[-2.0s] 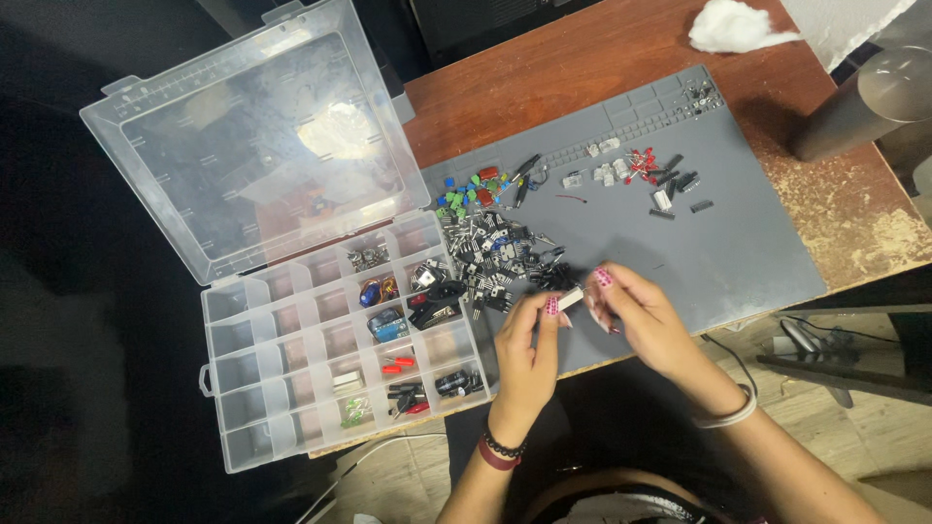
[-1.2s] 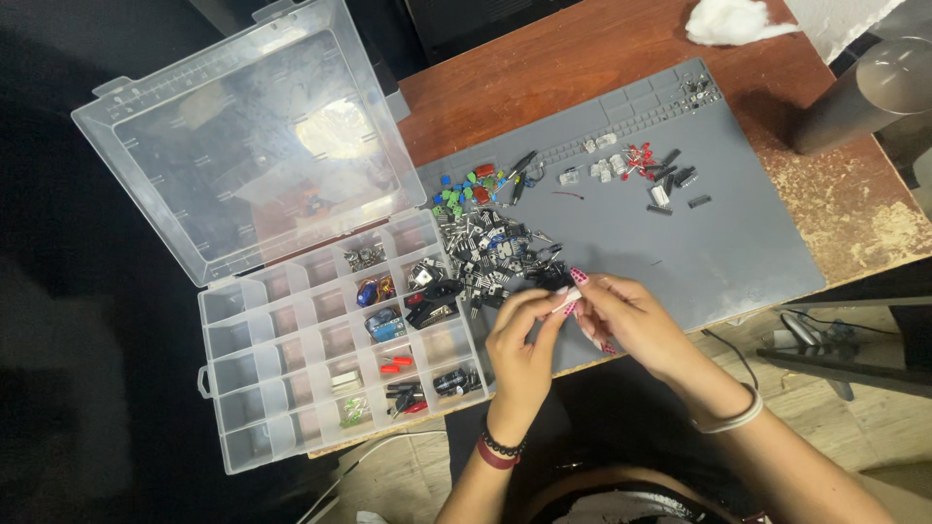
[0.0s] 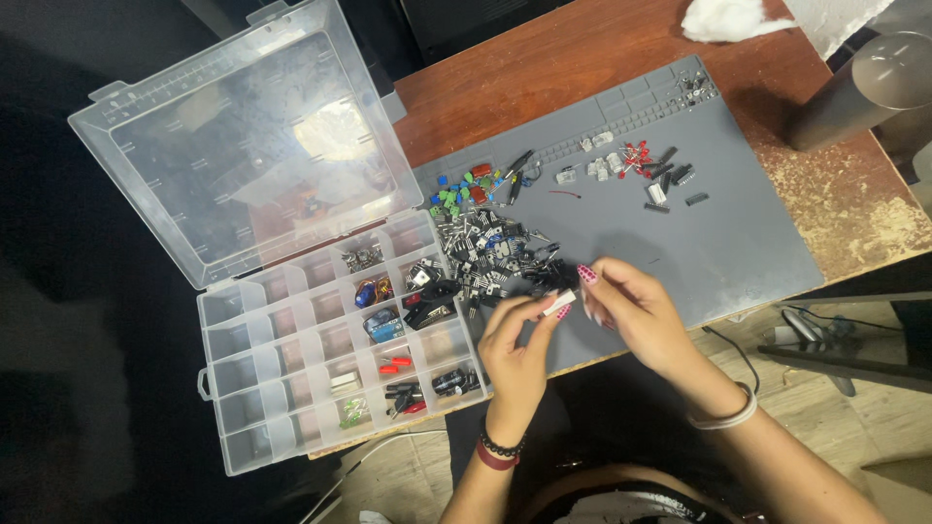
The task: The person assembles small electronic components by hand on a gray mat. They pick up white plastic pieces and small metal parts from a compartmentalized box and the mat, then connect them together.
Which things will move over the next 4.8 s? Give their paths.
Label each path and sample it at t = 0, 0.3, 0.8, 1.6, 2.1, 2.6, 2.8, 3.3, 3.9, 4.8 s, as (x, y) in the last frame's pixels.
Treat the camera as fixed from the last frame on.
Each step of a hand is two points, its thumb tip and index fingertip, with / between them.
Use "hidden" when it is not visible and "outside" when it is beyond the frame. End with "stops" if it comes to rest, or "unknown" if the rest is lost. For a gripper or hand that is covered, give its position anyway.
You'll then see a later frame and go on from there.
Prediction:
long white ceramic resistor: (559, 303) (559, 302) (549, 299) (554, 295) (572, 294) (577, 303) (569, 312) (552, 323) (566, 320) (546, 328)
left hand: (559, 309)/(552, 297) (560, 307)/(554, 297) (552, 306)/(544, 295) (556, 304)/(549, 289) (547, 296)/(575, 317) (530, 290)/(564, 275) (507, 300)/(553, 288) (523, 303)/(537, 300) (502, 301)/(546, 291) (520, 309)/(536, 305)
right hand: (589, 273)/(586, 303) (591, 274)/(585, 301) (608, 267)/(582, 268) (592, 264)/(561, 268) (578, 291)/(569, 277) (577, 283)/(560, 299) (565, 291)/(547, 314) (553, 308)/(539, 305) (566, 306)/(564, 304) (563, 326)/(572, 299)

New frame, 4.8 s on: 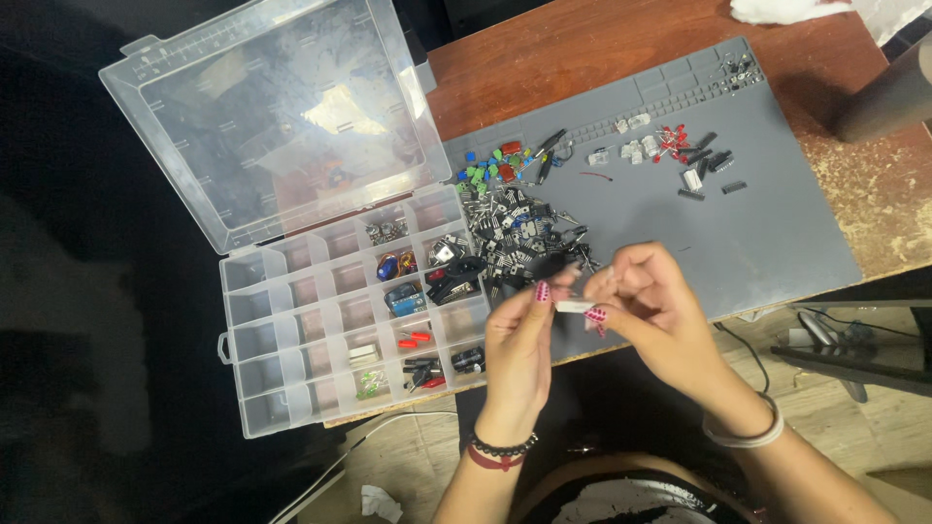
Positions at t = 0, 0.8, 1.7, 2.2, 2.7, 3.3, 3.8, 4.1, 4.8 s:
long white ceramic resistor: (574, 307) (583, 301) (589, 336) (592, 329) (599, 338) (608, 348) (593, 338) (592, 336) (499, 353)
left hand: (548, 287)/(565, 283) (579, 325)/(590, 314) (592, 358)/(581, 280) (591, 338)/(586, 288) (596, 353)/(599, 334) (596, 360)/(594, 331) (585, 349)/(586, 326) (579, 340)/(584, 325) (494, 364)/(486, 343)
right hand: (592, 306)/(603, 279) (594, 298)/(571, 286) (597, 329)/(593, 321) (600, 329)/(595, 314) (601, 337)/(597, 329) (614, 353)/(600, 346) (615, 342)/(600, 330) (614, 341)/(600, 330) (531, 331)/(515, 335)

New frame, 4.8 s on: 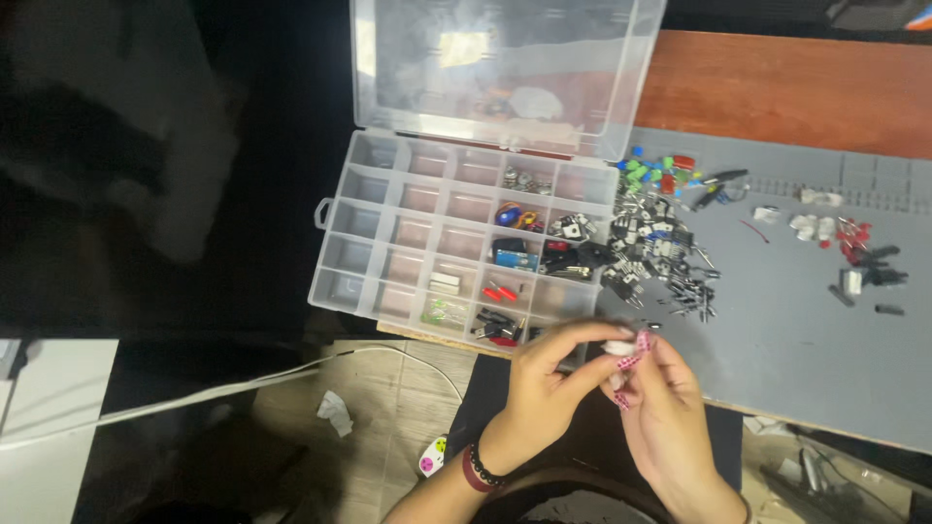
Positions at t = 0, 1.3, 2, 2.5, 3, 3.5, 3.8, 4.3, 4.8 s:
long white ceramic resistor: (619, 348) (453, 268) (452, 269) (453, 269) (456, 268) (467, 268) stops
left hand: (618, 356)/(621, 334) (435, 268)/(442, 278) (418, 283)/(449, 265) (413, 286)/(452, 264) (438, 275)/(438, 284) (745, 430)/(769, 410) (763, 337)/(785, 331) (756, 327)/(766, 323) (751, 326)/(763, 326)
right hand: (640, 343)/(619, 338) (623, 375)/(610, 382) (622, 407)/(617, 412) (634, 402)/(626, 409) (661, 391)/(656, 399) (832, 348)/(835, 337) (876, 305)/(901, 298) (861, 279)/(885, 268) (864, 272)/(874, 263)

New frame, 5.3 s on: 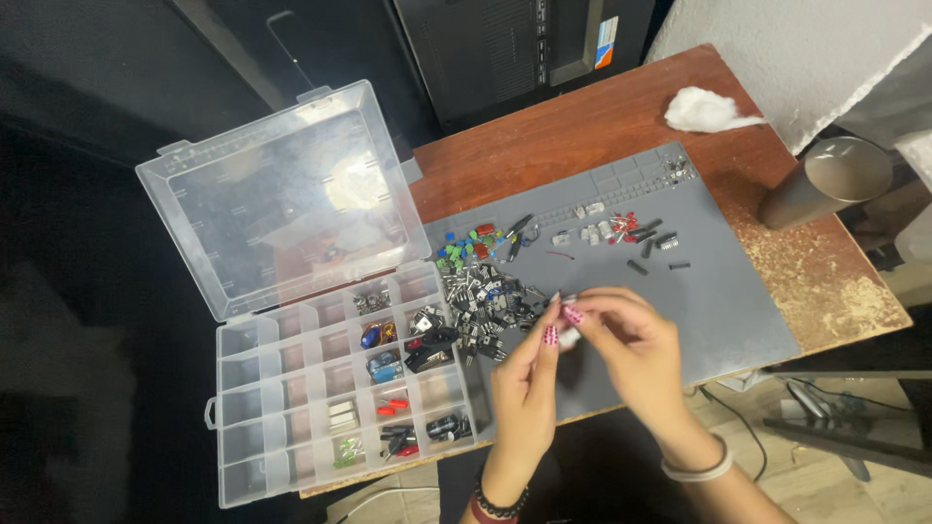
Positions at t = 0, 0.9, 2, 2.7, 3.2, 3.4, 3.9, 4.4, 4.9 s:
short white ceramic resistor: (568, 336) (527, 324) (549, 346) (571, 395) (558, 362) (558, 365) (560, 367) (558, 369) (535, 360)
left hand: (553, 338)/(555, 299) (524, 335)/(511, 297) (542, 346)/(567, 348) (573, 389)/(555, 420) (552, 366)/(556, 392) (553, 372)/(562, 357) (557, 374)/(560, 350) (551, 370)/(559, 354) (539, 363)/(547, 341)
right hand: (576, 317)/(572, 307) (538, 328)/(532, 313) (544, 356)/(537, 333) (554, 345)/(593, 360) (566, 340)/(582, 363) (559, 341)/(592, 369) (564, 349)/(562, 389) (566, 349)/(560, 388) (571, 349)/(551, 384)

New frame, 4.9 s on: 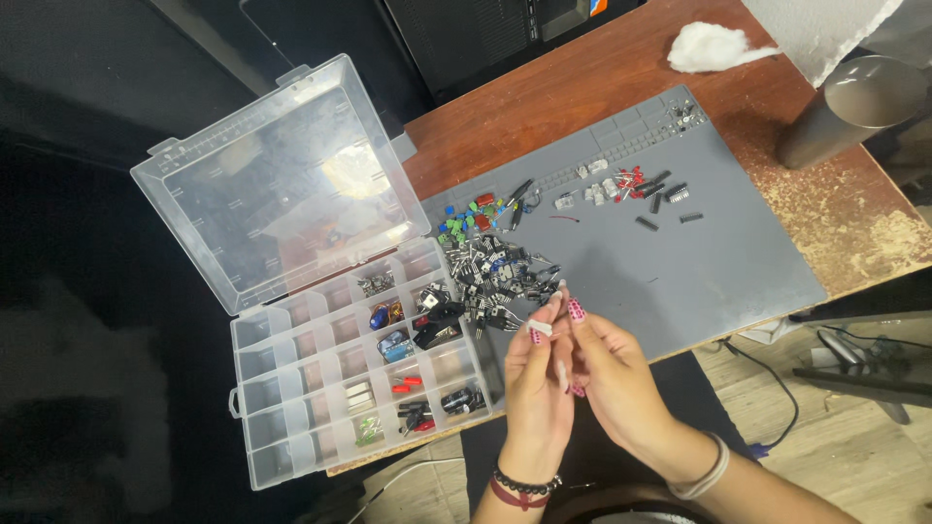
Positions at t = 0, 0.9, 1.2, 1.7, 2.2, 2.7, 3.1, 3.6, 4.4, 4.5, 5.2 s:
short white ceramic resistor: (540, 327) (549, 330) (545, 338) (525, 329) (557, 338) (569, 346) (567, 336) (567, 341) (553, 332) (554, 333) (565, 338)
left hand: (544, 330)/(552, 307) (548, 335)/(543, 324) (550, 340)/(545, 326) (521, 330)/(535, 316) (553, 339)/(553, 328) (567, 343)/(570, 337) (574, 351)/(577, 323) (573, 354)/(571, 330) (549, 340)/(556, 324) (546, 341)/(550, 322) (574, 361)/(568, 323)
right hand: (575, 313)/(557, 350) (569, 323)/(573, 353) (564, 329)/(578, 358) (561, 371)/(574, 345) (576, 342)/(580, 327) (570, 332)/(560, 324) (574, 325)/(564, 317) (578, 321)/(564, 330) (565, 350)/(566, 349) (561, 355)/(556, 339) (571, 352)/(554, 326)

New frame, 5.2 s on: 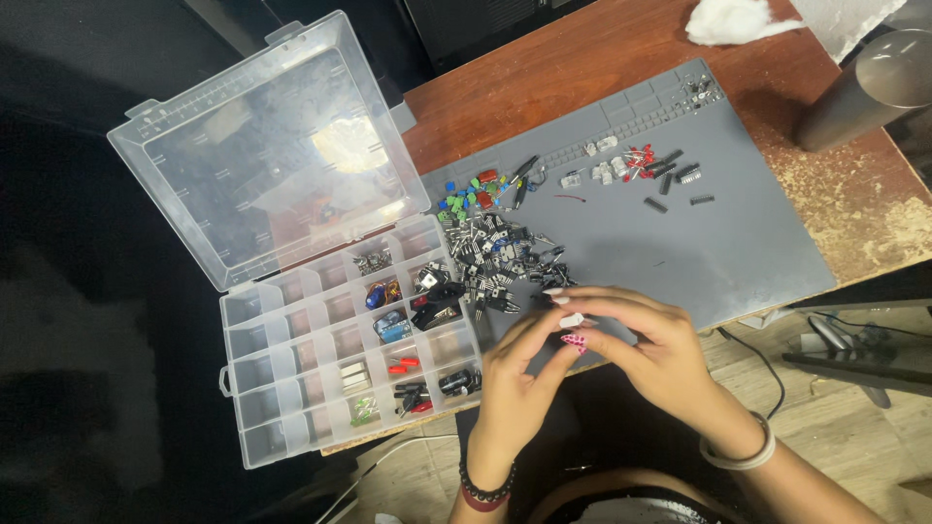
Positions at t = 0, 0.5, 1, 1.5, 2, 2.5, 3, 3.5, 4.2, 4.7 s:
short white ceramic resistor: (571, 322) (577, 339) (573, 352) (582, 324) (570, 327) (517, 324) (455, 368) (367, 398) (338, 388) hidden
left hand: (579, 345)/(574, 307) (577, 351)/(578, 321) (564, 348)/(568, 338) (572, 339)/(564, 314) (558, 337)/(559, 320) (520, 347)/(504, 317) (425, 392)/(422, 366) (385, 403)/(362, 393) (348, 394)/(352, 387) (368, 381)/(369, 383)
right hand: (577, 337)/(561, 310) (584, 343)/(572, 334) (573, 367)/(565, 344) (596, 322)/(584, 316) (584, 330)/(576, 324) (539, 330)/(532, 310) (491, 369)/(483, 354) (495, 372)/(487, 367) (572, 337)/(567, 339) (573, 342)/(573, 348)

